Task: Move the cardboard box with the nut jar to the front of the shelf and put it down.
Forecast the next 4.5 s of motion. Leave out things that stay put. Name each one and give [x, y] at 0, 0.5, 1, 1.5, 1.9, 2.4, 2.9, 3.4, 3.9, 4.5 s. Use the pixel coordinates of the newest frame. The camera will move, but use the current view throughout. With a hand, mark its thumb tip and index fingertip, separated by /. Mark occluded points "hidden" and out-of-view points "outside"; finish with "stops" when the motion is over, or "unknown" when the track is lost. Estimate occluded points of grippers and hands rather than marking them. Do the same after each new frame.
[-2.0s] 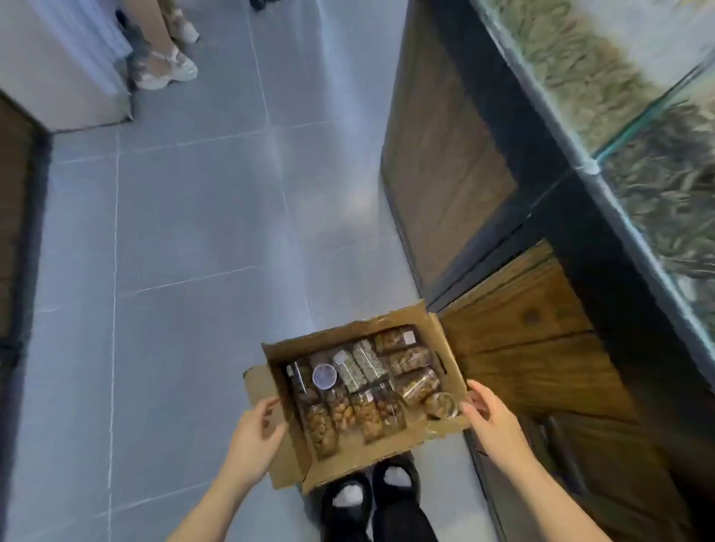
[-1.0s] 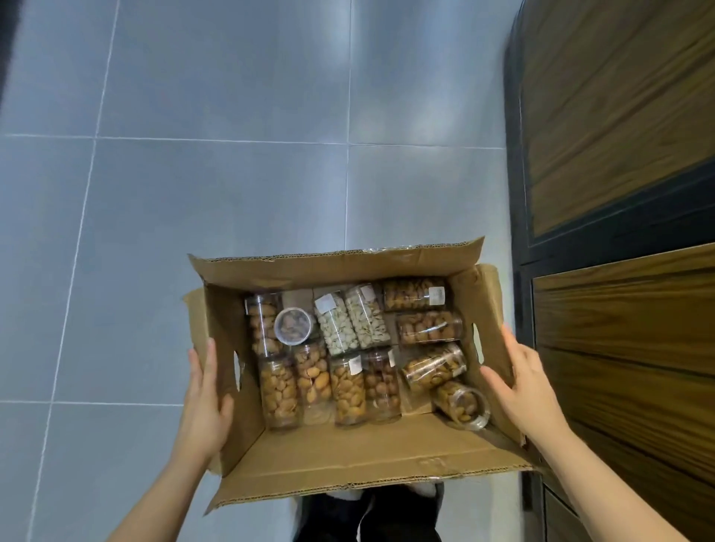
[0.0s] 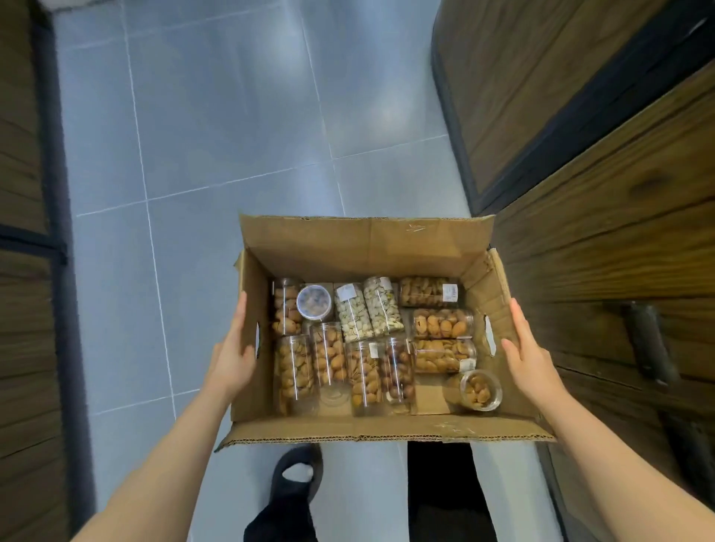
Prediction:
open cardboard box: [374, 333] [386, 474] outside outside outside outside outside outside outside outside
clear jar of pistachios: [383, 306] [407, 438] outside outside outside outside outside outside outside outside
clear jar of pistachios: [353, 313] [373, 429] outside outside outside outside outside outside outside outside
clear jar of brown nuts: [314, 303] [344, 395] outside outside outside outside outside outside outside outside
clear jar of round nuts: [442, 324] [461, 505] outside outside outside outside outside outside outside outside
clear jar of pecans: [328, 353] [322, 461] outside outside outside outside outside outside outside outside
clear jar of almonds: [429, 293] [467, 464] outside outside outside outside outside outside outside outside
left hand: [244, 348]/[244, 291] [248, 388]/[285, 333] outside outside outside outside outside outside outside outside
right hand: [502, 335]/[511, 292] outside/[561, 532] outside outside outside outside outside outside outside outside

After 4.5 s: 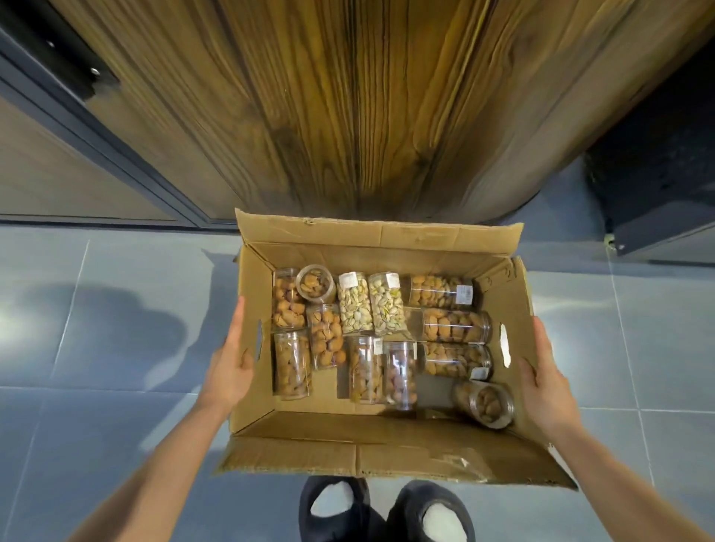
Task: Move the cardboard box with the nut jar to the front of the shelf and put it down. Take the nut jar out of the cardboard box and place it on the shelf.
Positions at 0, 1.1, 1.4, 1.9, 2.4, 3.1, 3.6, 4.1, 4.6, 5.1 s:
open cardboard box: [385, 349] [388, 317] stops
clear jar of pistachios: [387, 303] [383, 299] [347, 286] [298, 305] [301, 303] hidden hidden hidden hidden hidden
clear jar of pistachios: [354, 302] [344, 325] [344, 325] [344, 325] [360, 299] hidden hidden hidden hidden hidden
left hand: [245, 354]/[243, 295] [332, 312]/[327, 279] [344, 300]/[338, 280] [310, 310]/[286, 286] [312, 303]/[288, 288] unknown
right hand: [520, 357]/[530, 313] [375, 314]/[391, 275] [349, 316]/[358, 268] [348, 311]/[364, 282] [354, 304]/[382, 278] unknown

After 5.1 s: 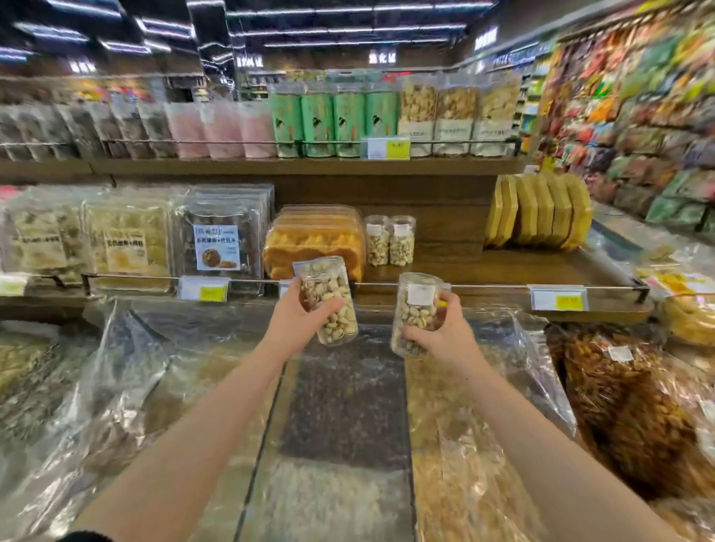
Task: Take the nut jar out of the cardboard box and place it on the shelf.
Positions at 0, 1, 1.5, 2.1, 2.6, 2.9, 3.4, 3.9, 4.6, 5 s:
clear jar of pistachios: [330, 300] [345, 202] [412, 230] [418, 242] [418, 254] stops
clear jar of pistachios: [416, 314] [381, 254] stops
left hand: [344, 297]/[316, 275] [354, 202]/[338, 184] [427, 229]/[412, 201] [349, 240]/[347, 236] [349, 231]/[349, 225] [373, 265]/[369, 260] [403, 536]/[399, 526] outside unknown
right hand: [401, 327]/[431, 292] [377, 261]/[391, 238] [406, 220]/[415, 196] [406, 234]/[428, 218] [412, 232]/[440, 212] [432, 257]/[445, 246] outside/[501, 501] outside unknown

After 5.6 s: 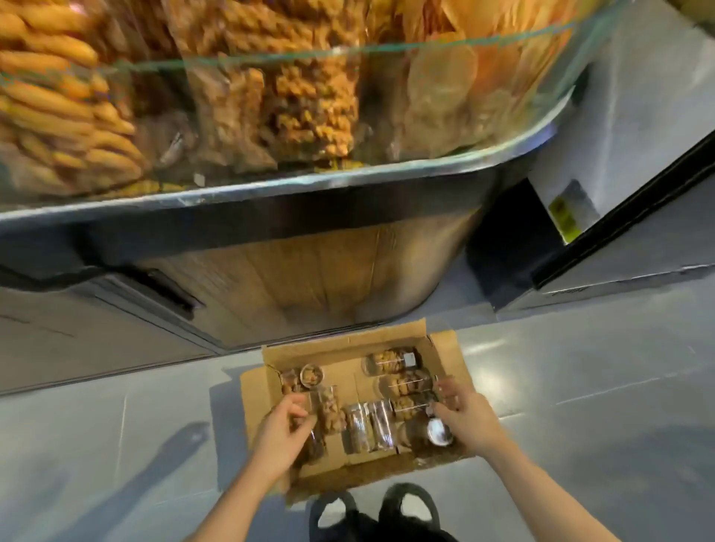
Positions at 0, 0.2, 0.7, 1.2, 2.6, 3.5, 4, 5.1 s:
clear jar of brown nuts: [311, 377] [311, 377] [312, 375] [309, 369] hidden hidden hidden outside
clear jar of round nuts: [404, 383] [404, 383] [398, 388] [391, 378] hidden hidden hidden outside
left hand: [314, 418]/[310, 400] [332, 402]/[314, 379] [329, 382]/[309, 364] [328, 379]/[308, 354] unknown
right hand: [431, 403]/[432, 385] [404, 397]/[402, 382] [399, 397]/[390, 372] [389, 387]/[383, 356] unknown

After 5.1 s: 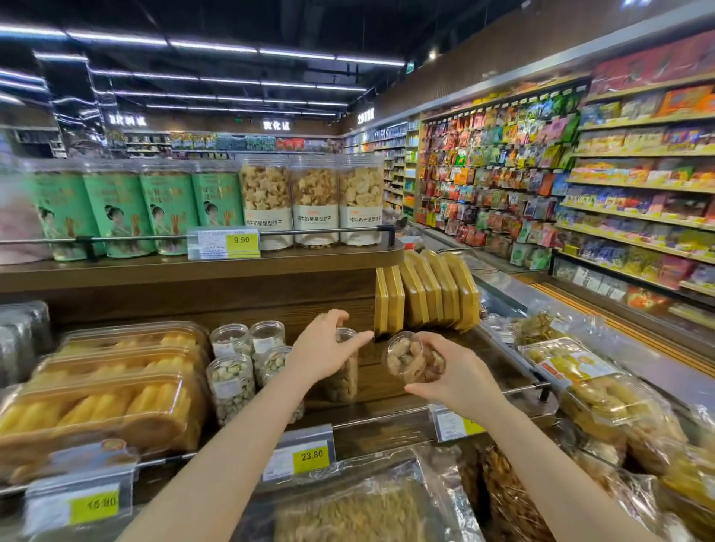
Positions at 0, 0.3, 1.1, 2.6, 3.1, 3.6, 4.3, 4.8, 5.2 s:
clear jar of brown nuts: [341, 365] [337, 359] [339, 365] [332, 354] stops
clear jar of round nuts: [414, 359] [373, 380] [413, 346] [376, 345] stops
left hand: [372, 331]/[348, 308] [385, 393]/[368, 391] [352, 357]/[350, 326] outside unknown
right hand: [404, 384]/[409, 332] [369, 417]/[371, 346] [412, 315]/[429, 297] outside unknown

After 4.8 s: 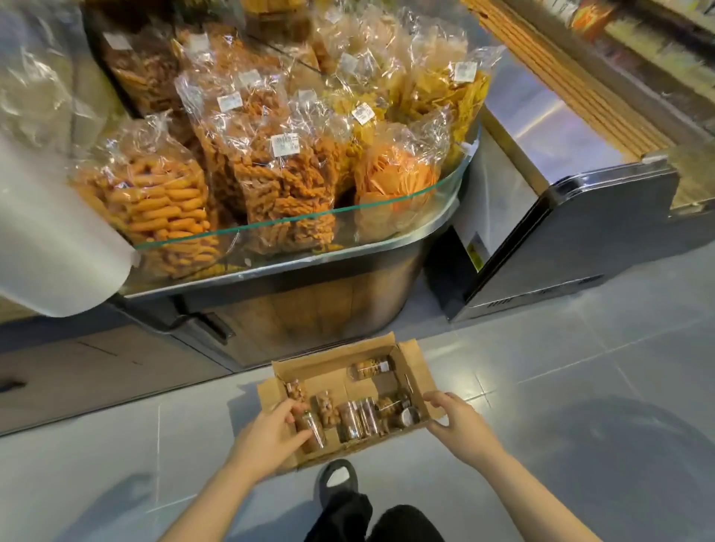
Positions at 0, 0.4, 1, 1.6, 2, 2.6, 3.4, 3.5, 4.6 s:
clear jar of pecans: [326, 408] [326, 408] [332, 405] [331, 381] [287, 400] outside outside outside outside
clear jar of almonds: [370, 368] [370, 368] [366, 369] [373, 365] [353, 364] outside outside outside outside
left hand: [316, 428]/[310, 410] [333, 402]/[326, 383] [336, 426]/[337, 383] [337, 402]/[330, 351] [312, 437]/[277, 351] outside outside outside outside
right hand: [424, 415]/[419, 397] [380, 390]/[376, 372] [381, 382]/[372, 366] [380, 375]/[372, 352] [374, 365]/[346, 336] outside outside outside outside

